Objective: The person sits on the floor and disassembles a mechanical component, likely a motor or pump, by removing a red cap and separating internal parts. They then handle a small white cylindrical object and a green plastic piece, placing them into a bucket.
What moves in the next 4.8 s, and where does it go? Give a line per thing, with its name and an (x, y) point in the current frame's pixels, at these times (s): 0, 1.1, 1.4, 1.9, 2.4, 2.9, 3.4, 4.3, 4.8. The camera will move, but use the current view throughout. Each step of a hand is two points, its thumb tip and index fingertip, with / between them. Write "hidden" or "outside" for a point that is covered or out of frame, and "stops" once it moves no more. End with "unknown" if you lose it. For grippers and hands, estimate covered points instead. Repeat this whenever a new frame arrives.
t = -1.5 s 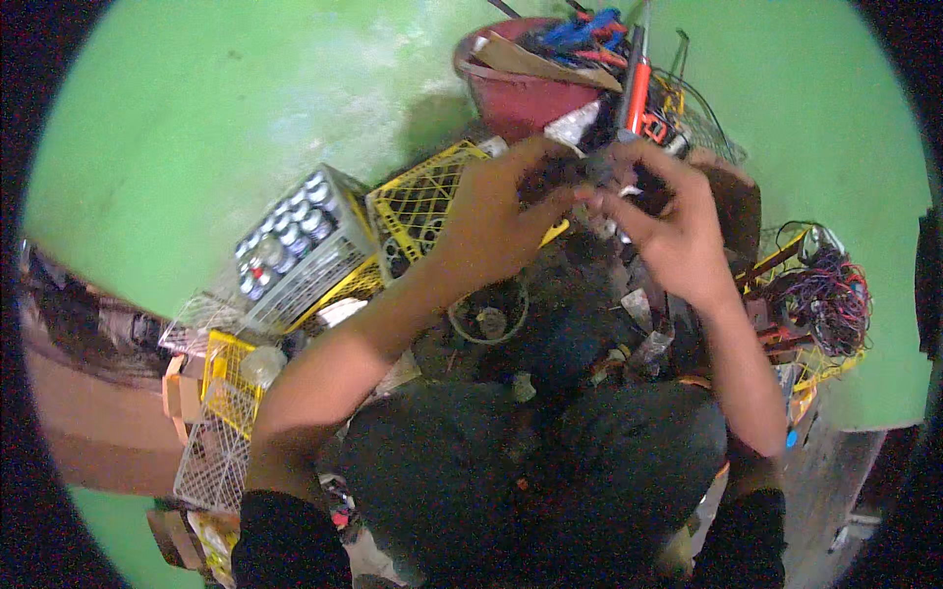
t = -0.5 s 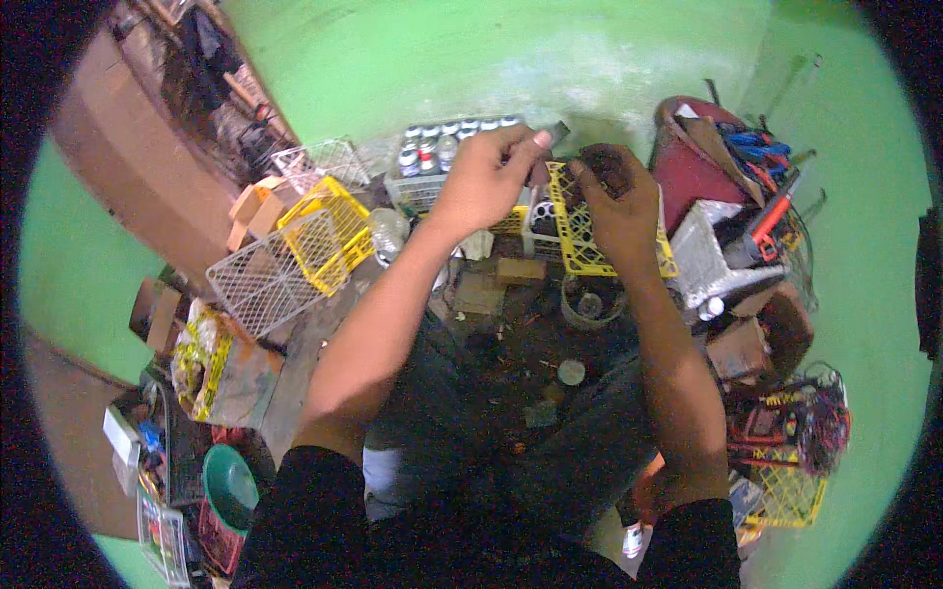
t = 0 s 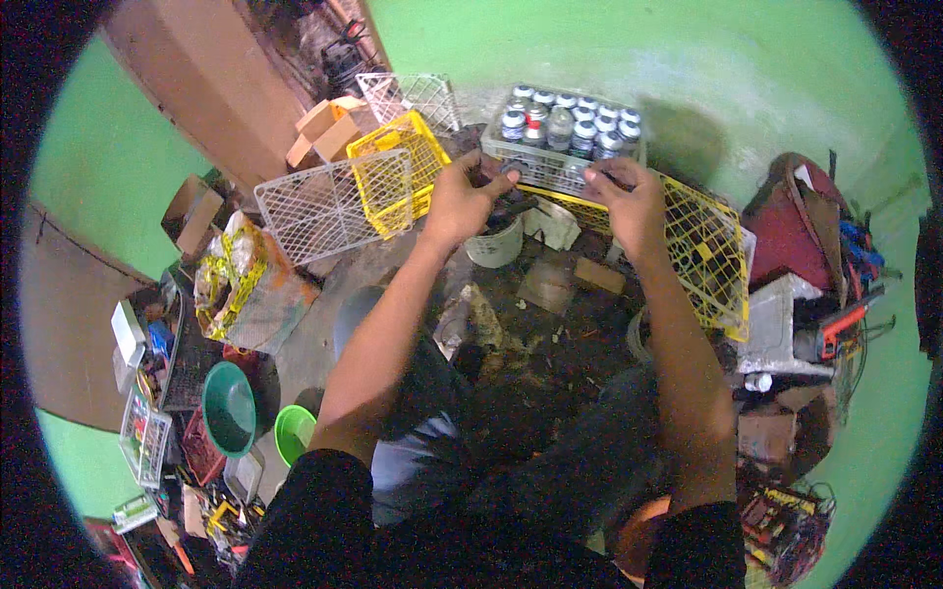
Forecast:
dark blue round plastic basket: (673, 406) (673, 406) (673, 406) (673, 406) (673, 406) (673, 406) (673, 406) (645, 406) (557, 330)
small dark mechanical component: (614, 180) (524, 227) (526, 221) (513, 236) hidden hidden hidden hidden hidden
small dark green plastic piece: (494, 169) (487, 215) (498, 210) hidden hidden hidden hidden hidden hidden
left hand: (517, 179)/(501, 181) (487, 223)/(482, 214) (497, 220)/(494, 210) (489, 214)/(483, 204) (499, 212)/(490, 203) (560, 212)/(552, 195) (640, 295)/(639, 274) (609, 382)/(592, 369) (534, 338)/(521, 324)
right hand: (587, 175)/(592, 174) (511, 228)/(521, 224) (515, 220)/(525, 217) (507, 241)/(513, 229) (513, 260)/(515, 239) (736, 329)/(741, 292) (741, 378)/(755, 359) (658, 415)/(675, 396) (579, 350)/(598, 339)

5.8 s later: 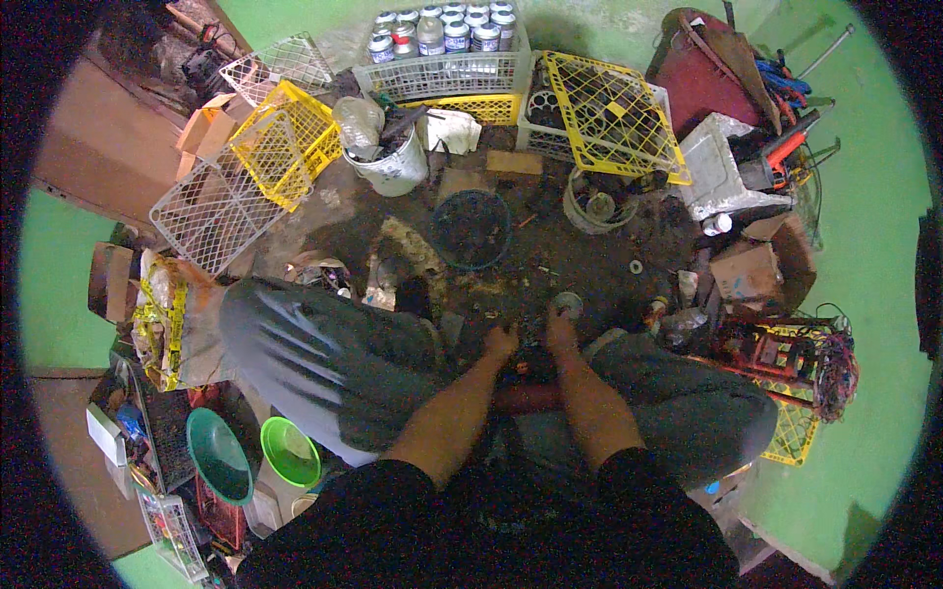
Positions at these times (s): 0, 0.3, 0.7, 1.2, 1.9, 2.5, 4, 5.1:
small white round lid: (567, 305) (573, 310) (595, 292) stops
left hand: (519, 323)/(506, 330) (510, 306)/(499, 308) (522, 307)/(511, 304) (503, 303)/(490, 304) (502, 298)/(490, 296) (517, 256)/(507, 259) (514, 354)/(502, 346) (512, 347)/(499, 337)
right hand: (546, 334)/(556, 306) (549, 310)/(557, 294) (558, 301)/(574, 277) (531, 291)/(545, 264) (535, 302)/(536, 294) (531, 246)/(543, 245) (559, 326)/(571, 311) (561, 352)/(565, 344)

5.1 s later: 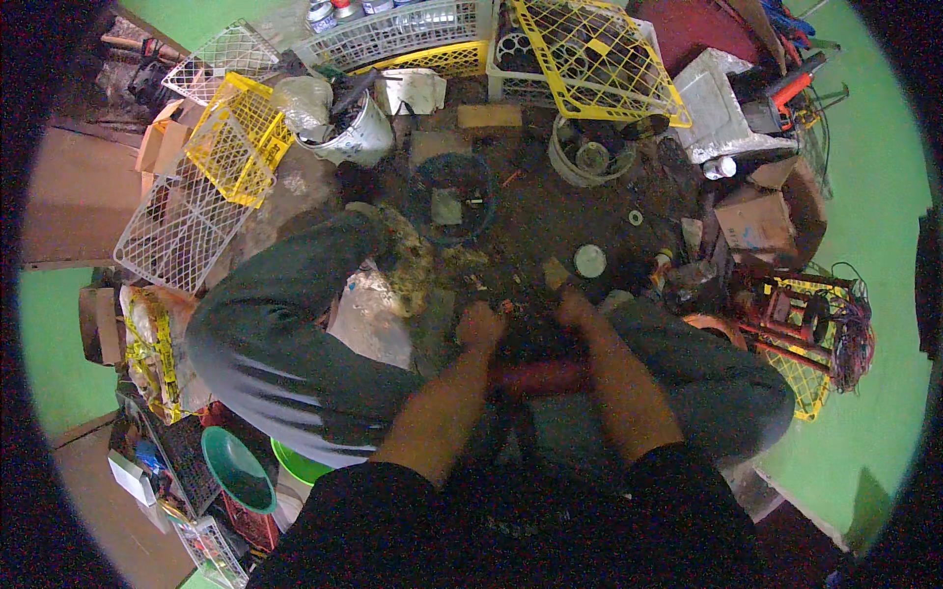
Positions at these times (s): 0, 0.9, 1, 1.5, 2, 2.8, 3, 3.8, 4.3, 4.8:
small round metal part: hidden hidden hidden hidden hidden (505, 208) (490, 173) (470, 167) (473, 170) (464, 173)
left hand: (500, 316)/(484, 307) (516, 327)/(508, 322) (514, 325)/(507, 321) (487, 299)/(477, 302) (487, 288)/(480, 297) (484, 207)/(482, 209) (462, 168)/(477, 162) (449, 160)/(470, 155) (450, 157)/(473, 155) (440, 147)/(463, 154)
right hand: (551, 310)/(554, 301) (546, 328)/(542, 321) (537, 329)/(534, 324) (532, 290)/(539, 270) (515, 290)/(527, 261) (504, 208)/(512, 194) (489, 182)/(493, 163) (472, 189)/(484, 156) stops

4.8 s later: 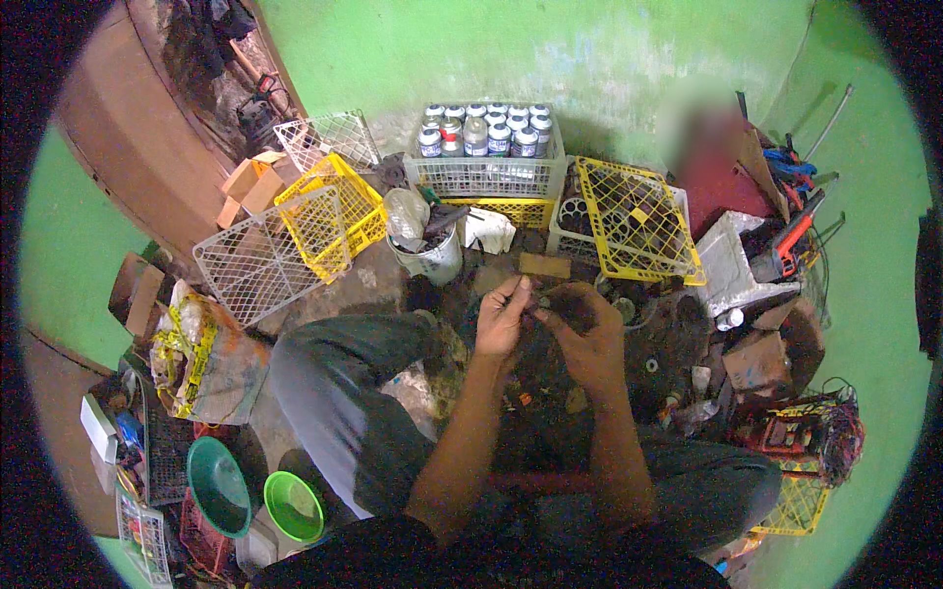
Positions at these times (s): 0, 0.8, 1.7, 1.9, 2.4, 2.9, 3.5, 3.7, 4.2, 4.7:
dark blue round plastic basket: (482, 321) (482, 321) (482, 321) (482, 321) (482, 321) (511, 333) (518, 338) (513, 337) (512, 335) (539, 341)
flat grey square piece: (493, 336) (493, 336) (493, 336) (495, 337) (502, 341) (509, 344) (510, 348) (506, 347) (506, 341) (530, 337)
small round metal part: (541, 302) (478, 272) hidden hidden hidden hidden hidden hidden hidden hidden
left hand: (527, 279)/(541, 289) (465, 248)/(467, 238) (424, 305)/(405, 291) (435, 340)/(412, 317) (438, 362)/(424, 333) (492, 372)/(492, 336) (497, 371)/(483, 330) (492, 367)/(477, 331) (488, 355)/(473, 334) (515, 352)/(501, 326)
right hand: (543, 314)/(555, 293) (478, 287)/(485, 264) (444, 283)/(450, 272) (458, 312)/(466, 305) (456, 315)/(461, 309) (539, 332)/(542, 321) (532, 370)/(536, 358) (523, 368)/(527, 359) (534, 339)/(544, 321) (582, 343)/(591, 335)

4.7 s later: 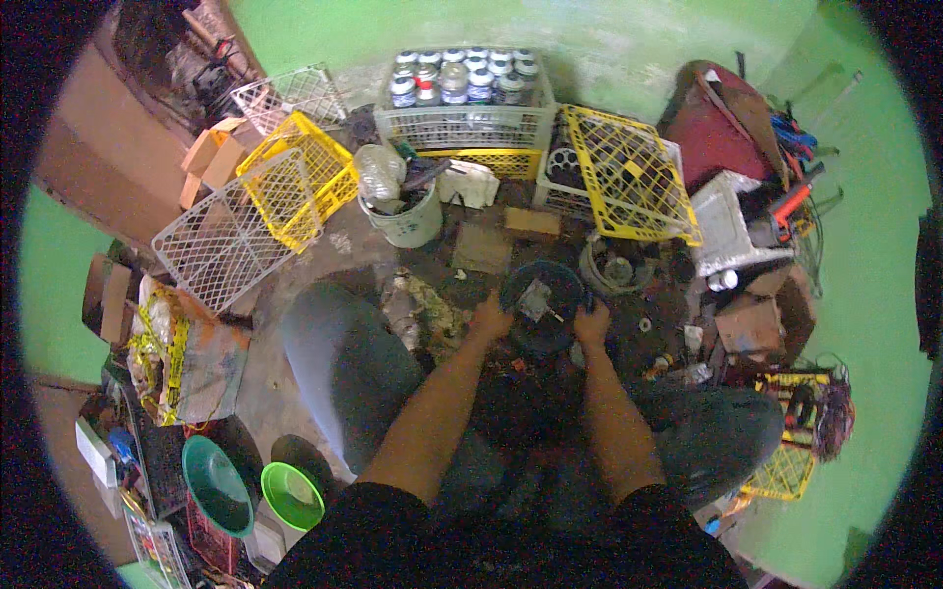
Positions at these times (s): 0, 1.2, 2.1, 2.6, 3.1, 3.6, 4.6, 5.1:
dark blue round plastic basket: (544, 305) (564, 321) (572, 325) (574, 319) (581, 325) (579, 361) stops
small white round lid: hidden (583, 358) (566, 342) (568, 335) hidden hidden (564, 378) (564, 378)
flat grey square piece: (533, 300) (557, 324) (561, 321) (564, 321) hidden hidden hidden hidden
left hand: (517, 316)/(503, 288) (513, 345)/(508, 325) (562, 347)/(558, 317) (555, 350)/(551, 316) (546, 349)/(535, 320) (525, 320)/(507, 309) (506, 347)/(490, 334) (508, 345)/(496, 340)
right hand: (587, 308)/(596, 300) (582, 372)/(605, 344) (585, 340)/(597, 328) (581, 323)/(592, 312) (562, 317)/(570, 306) (541, 300)/(547, 286) (557, 301)/(568, 295) (534, 335)/(536, 320)

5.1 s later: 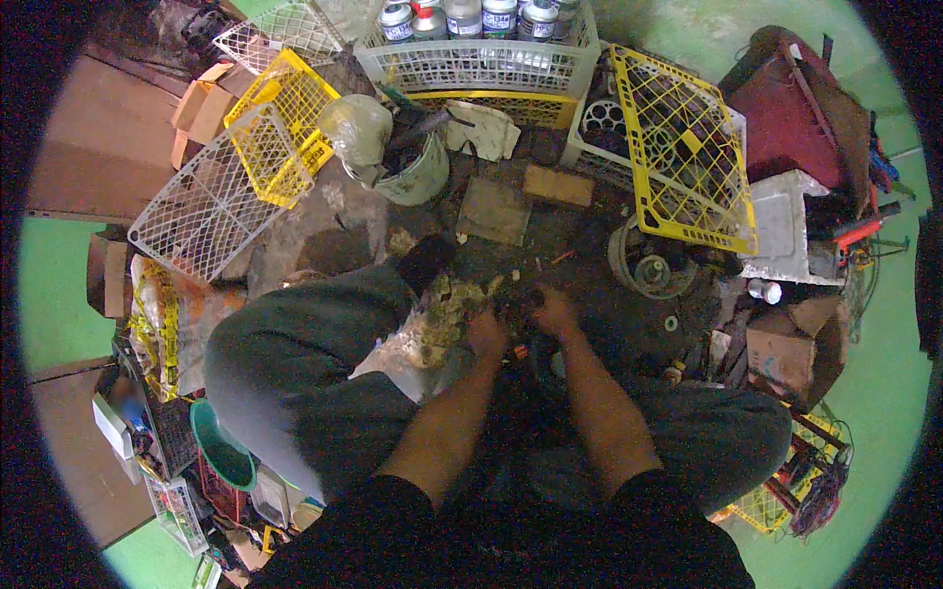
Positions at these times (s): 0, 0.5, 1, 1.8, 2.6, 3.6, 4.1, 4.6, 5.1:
dark blue round plastic basket: (567, 361) (567, 361) (567, 361) (567, 361) (601, 356) (644, 347) (640, 342) stops
small white round lid: (560, 364) (560, 364) (560, 364) (560, 364) (587, 349) hidden hidden hidden hidden
left hand: (503, 314)/(490, 305) (508, 310)/(495, 301) (534, 278)/(519, 271) (735, 291)/(723, 251) (580, 322)/(557, 302) (638, 338)/(637, 310) (646, 328)/(643, 304) (647, 325)/(643, 306) (639, 321)/(632, 304)
right hand: (532, 306)/(536, 287) (536, 318)/(542, 310) (542, 281)/(549, 271) (693, 276)/(705, 267) (619, 334)/(631, 324) (644, 331)/(660, 327) (658, 337)/(677, 322) (659, 334)/(683, 324) (637, 329)/(653, 320)

